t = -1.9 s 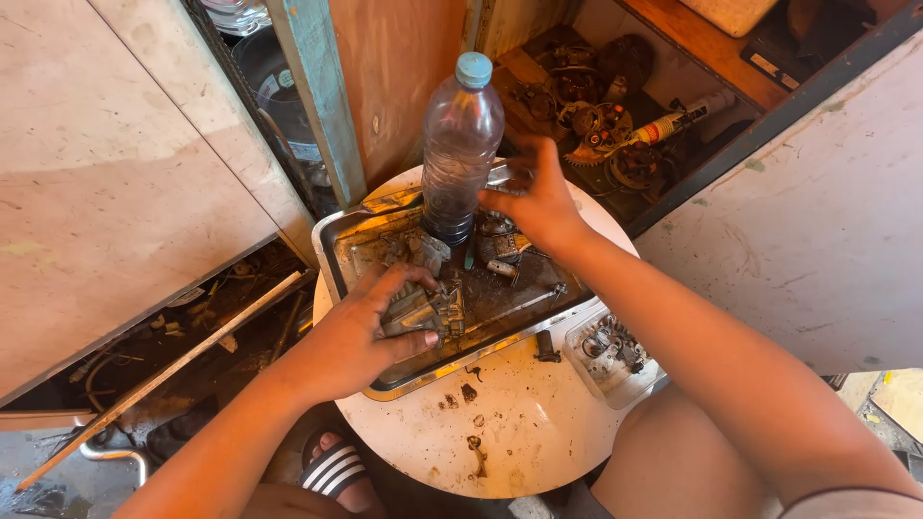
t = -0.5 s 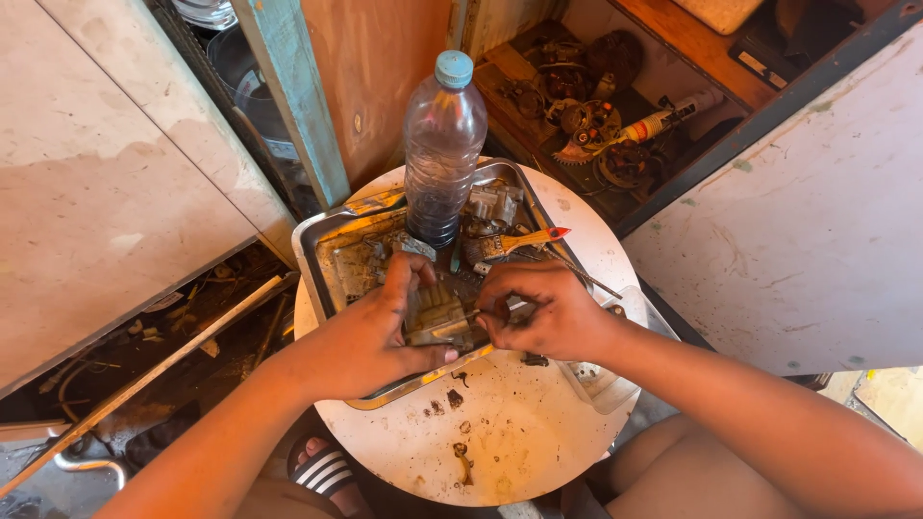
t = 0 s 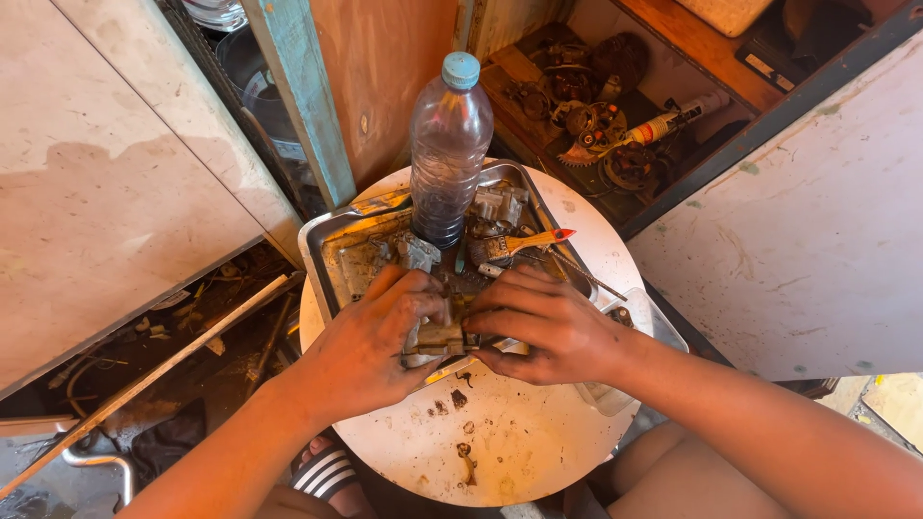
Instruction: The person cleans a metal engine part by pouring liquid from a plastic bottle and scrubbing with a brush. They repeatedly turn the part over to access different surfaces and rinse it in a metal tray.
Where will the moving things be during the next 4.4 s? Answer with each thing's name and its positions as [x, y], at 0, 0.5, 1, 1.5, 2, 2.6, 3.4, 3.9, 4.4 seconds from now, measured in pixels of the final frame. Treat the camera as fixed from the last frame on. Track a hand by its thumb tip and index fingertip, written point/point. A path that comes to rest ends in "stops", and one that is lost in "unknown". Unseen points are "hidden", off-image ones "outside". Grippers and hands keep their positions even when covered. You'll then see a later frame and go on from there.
metal carburetor body: [441, 329] [455, 335] [451, 337] [460, 358] [443, 348] [497, 352] [496, 333] [496, 300] [508, 279]
left hand: [440, 351]/[443, 313] [461, 357]/[456, 328] [451, 357]/[463, 286] [469, 387]/[451, 334] [457, 397]/[436, 318] [475, 367]/[477, 354] [457, 355]/[448, 357] [480, 337]/[467, 349] [475, 324]/[458, 319]
right hand: [468, 348]/[468, 335] [487, 358]/[483, 346] [484, 351]/[474, 344] [489, 382]/[493, 368] [521, 366]/[515, 312] [539, 387]/[513, 332] [539, 365]/[524, 330] [515, 357]/[525, 299] [521, 331]/[549, 271]

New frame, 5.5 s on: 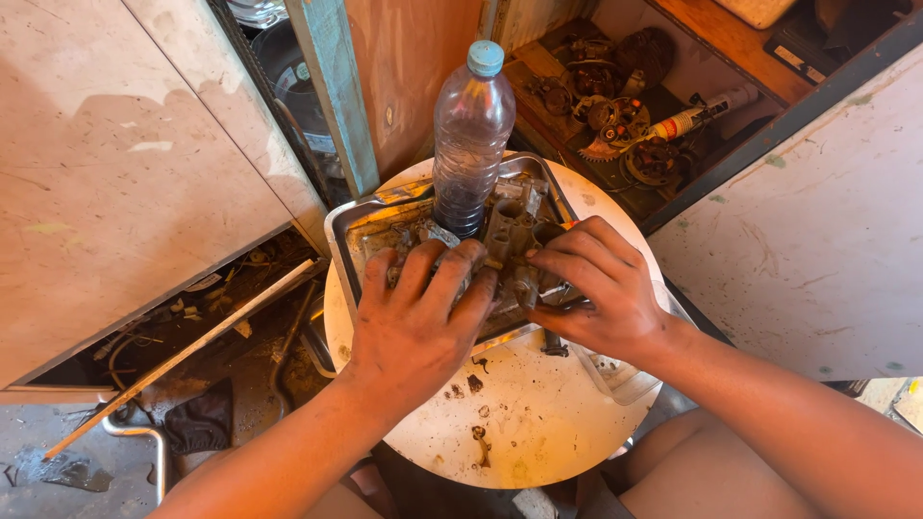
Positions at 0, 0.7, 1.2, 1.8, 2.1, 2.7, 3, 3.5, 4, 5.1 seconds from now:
metal carburetor body: [519, 257] [509, 261] [513, 268] [515, 270] [510, 285] [519, 268] [520, 265] [517, 276] [495, 259] [459, 261]
left hand: [479, 282]/[484, 272] [468, 295]/[481, 291] [481, 300]/[484, 276] [482, 314]/[483, 256] [488, 337]/[487, 295] [475, 308]/[480, 309] [466, 289]/[480, 292] [358, 205]/[372, 181] [485, 317]/[454, 203] [460, 284]/[454, 236]
right hand: [513, 295]/[532, 258] [507, 304]/[516, 267] [518, 309]/[516, 250] [527, 310]/[531, 258] [528, 333]/[529, 274] [527, 313]/[534, 261] [524, 299]/[540, 249] [509, 308]/[511, 254] [501, 299]/[511, 239] [472, 323]/[467, 291]

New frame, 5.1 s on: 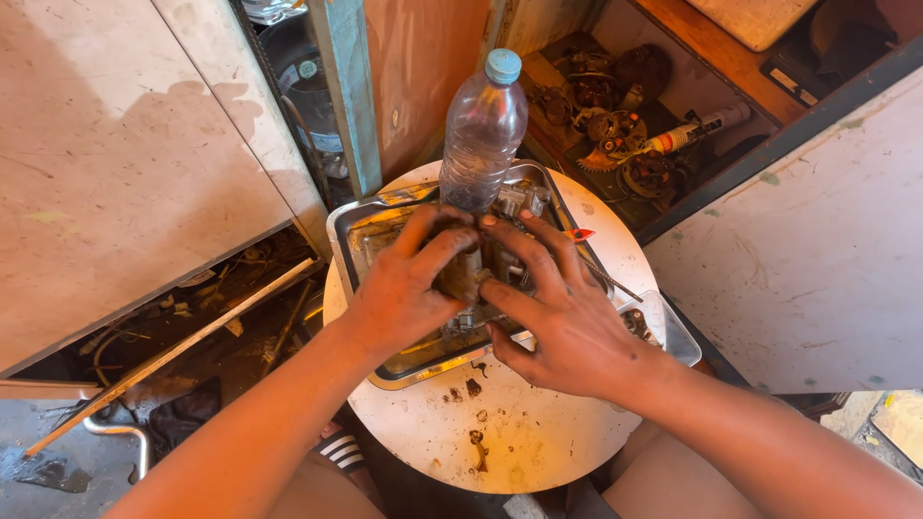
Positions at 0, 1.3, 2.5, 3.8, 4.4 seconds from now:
clear plastic bottle with blue cap: [482, 140] [482, 140] [604, 228] [613, 253] [635, 248]
metal carburetor body: [477, 264] [480, 237] [451, 254] [443, 265] [440, 268]
left hand: [476, 287]/[474, 239] [480, 240]/[493, 230] [489, 287]/[455, 236] [435, 233]/[445, 235] [434, 238]/[435, 236]
right hand: [489, 326]/[486, 294] [557, 202]/[565, 168] [627, 297]/[612, 182] [598, 312]/[554, 217] [605, 296]/[559, 214]

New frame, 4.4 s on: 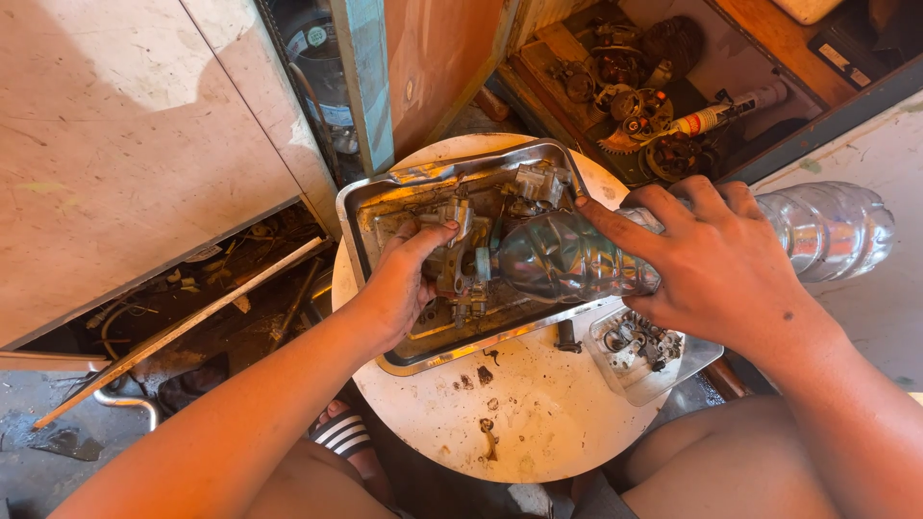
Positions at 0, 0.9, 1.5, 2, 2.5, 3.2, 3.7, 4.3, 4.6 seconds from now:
clear plastic bottle with blue cap: [678, 248] [618, 204] [612, 208] [619, 210] [658, 223] [711, 220] [719, 229] [615, 214] [694, 125]
metal carburetor body: [456, 259] [461, 248] [465, 246] [479, 248] [472, 250] [463, 253] [462, 255] [469, 249] [474, 260]
left hand: [451, 227]/[452, 224] [458, 262]/[470, 237] [457, 281]/[458, 231] [476, 302]/[476, 229] [486, 301]/[469, 229] [484, 293]/[464, 225] [478, 287]/[462, 222] [467, 277]/[457, 231] [463, 283]/[459, 251]
right hand: [632, 295]/[589, 205] [646, 271]/[629, 149] [636, 278]/[629, 153] [642, 272]/[627, 150] [644, 277]/[630, 165] [658, 269]/[616, 186] [664, 269]/[610, 196] [629, 277]/[627, 164] [637, 190]/[700, 100]

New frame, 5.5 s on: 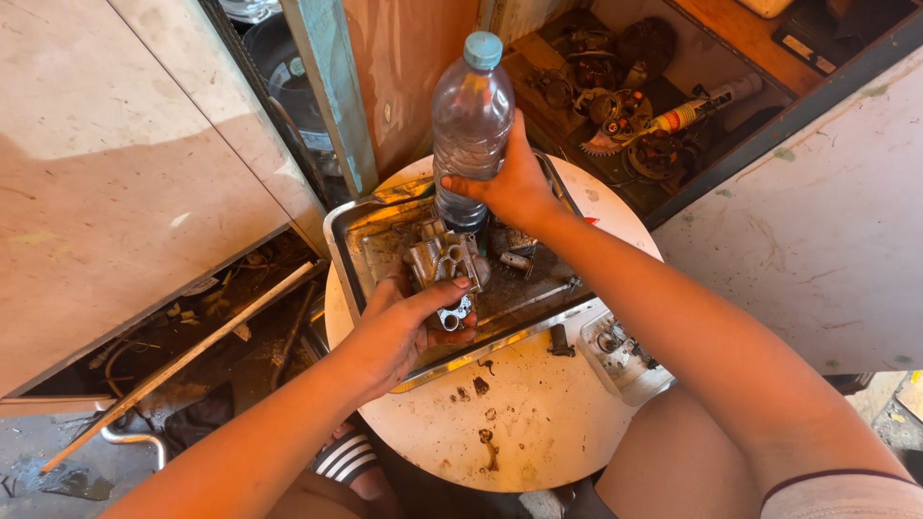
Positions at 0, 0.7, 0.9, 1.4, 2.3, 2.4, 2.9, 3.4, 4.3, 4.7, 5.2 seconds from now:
metal carburetor body: [448, 270] [464, 286] [473, 294] [463, 286] [462, 285] [463, 286] [460, 293] [466, 300] [491, 239] [520, 237] [532, 250]
left hand: [471, 279]/[449, 270] [455, 314]/[449, 267] [452, 325]/[459, 274] [445, 312]/[454, 273] [436, 311]/[452, 271] [432, 312]/[447, 276] [425, 325]/[442, 281] [433, 327]/[443, 301] [512, 257]/[479, 221] [487, 261]/[513, 260] [485, 273]/[513, 287]
right hand: [433, 179]/[483, 112] [570, 268]/[560, 243] [593, 250]/[576, 229] [572, 242]/[558, 226] [583, 252]/[591, 238] [577, 252]/[586, 237] [592, 269]/[604, 260] [607, 277]/[614, 278] [492, 299]/[504, 186] [527, 273]/[520, 196] [536, 274]/[534, 218]

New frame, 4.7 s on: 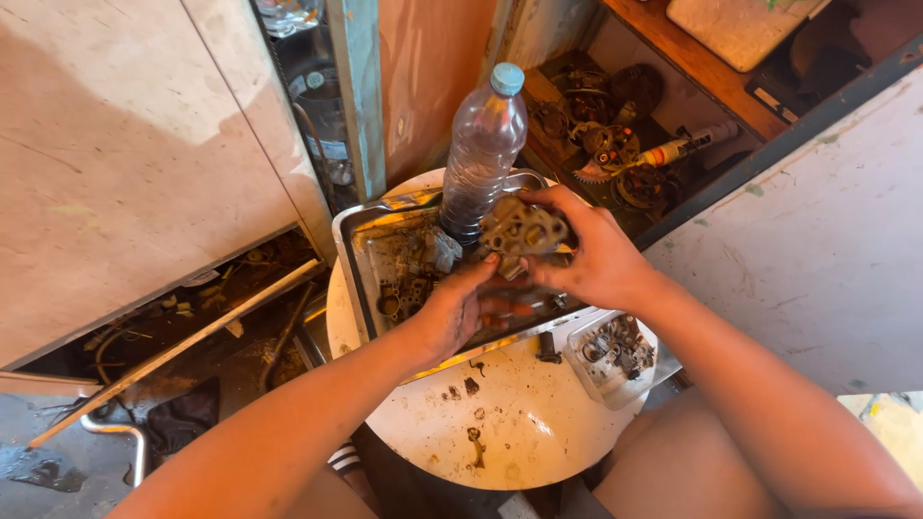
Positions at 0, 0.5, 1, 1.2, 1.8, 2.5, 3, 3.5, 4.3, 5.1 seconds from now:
metal carburetor body: [521, 236] [531, 246] [533, 238] [536, 237] [541, 215] [530, 218] [529, 223] [511, 230] [510, 221] [527, 207]
left hand: [490, 255]/[511, 261] [484, 271]/[509, 288] [510, 280]/[516, 275] [508, 273]/[515, 274] [511, 257]/[520, 244] [512, 255]/[521, 247] [502, 248]/[508, 236] [504, 254]/[498, 236] [499, 241]/[495, 239] [497, 248]/[504, 243]
right hand: [525, 268]/[523, 199] [534, 267]/[534, 218] [532, 265]/[535, 212] [534, 270]/[536, 209] [544, 248]/[562, 185] [525, 252]/[548, 191] [512, 251]/[568, 228] [501, 258]/[544, 239] [507, 250]/[552, 217] [526, 236]/[584, 192]

